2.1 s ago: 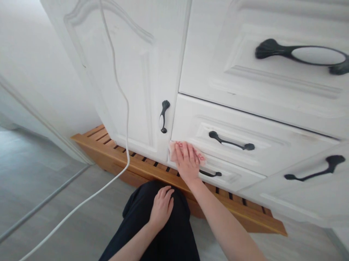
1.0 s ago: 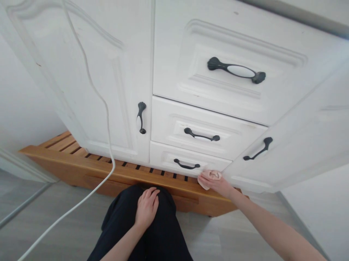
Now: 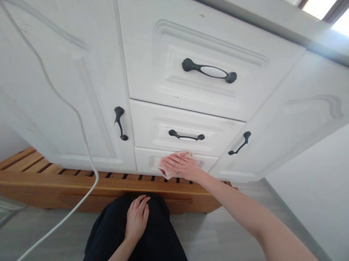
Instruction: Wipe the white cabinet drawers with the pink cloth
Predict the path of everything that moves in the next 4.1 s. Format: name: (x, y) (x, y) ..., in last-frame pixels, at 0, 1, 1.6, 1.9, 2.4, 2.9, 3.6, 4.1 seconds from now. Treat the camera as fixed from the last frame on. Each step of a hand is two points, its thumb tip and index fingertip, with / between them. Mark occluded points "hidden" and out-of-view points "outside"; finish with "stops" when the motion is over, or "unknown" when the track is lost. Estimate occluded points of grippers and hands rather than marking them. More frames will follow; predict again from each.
pink patterned cloth: (173, 165) (197, 183) (209, 223) (193, 222) (200, 236) (199, 225) (203, 230) (195, 226)
left hand: (146, 205)/(149, 198) (145, 205)/(148, 198) (202, 226)/(199, 212) (199, 225)/(197, 216) (202, 233)/(195, 217) (186, 219)/(190, 219) (185, 223)/(191, 222) (197, 233)/(193, 221)
right hand: (175, 168)/(165, 163) (200, 188)/(193, 179) (213, 217)/(204, 210) (198, 226)/(197, 214) (209, 226)/(203, 219) (219, 230)/(207, 218) (227, 224)/(212, 219) (196, 244)/(195, 220)

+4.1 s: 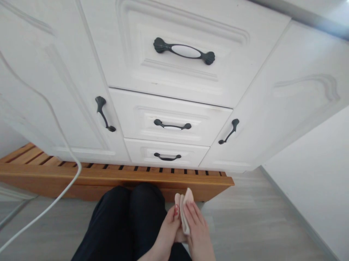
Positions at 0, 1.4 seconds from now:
left hand: (185, 217)/(183, 207) (181, 208)/(182, 207)
right hand: (185, 228)/(185, 206) (191, 225)/(188, 214)

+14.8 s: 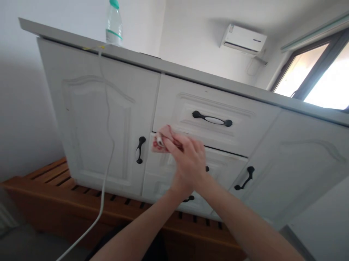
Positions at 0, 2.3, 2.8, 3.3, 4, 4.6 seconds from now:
pink patterned cloth: (165, 140) (222, 192) (162, 157) (213, 168) (171, 180) (163, 173)
right hand: (172, 149)/(164, 138) (232, 199)/(221, 187) (161, 159)/(154, 154) (213, 174)/(211, 166) (176, 187)/(173, 175) (162, 178)/(154, 169)

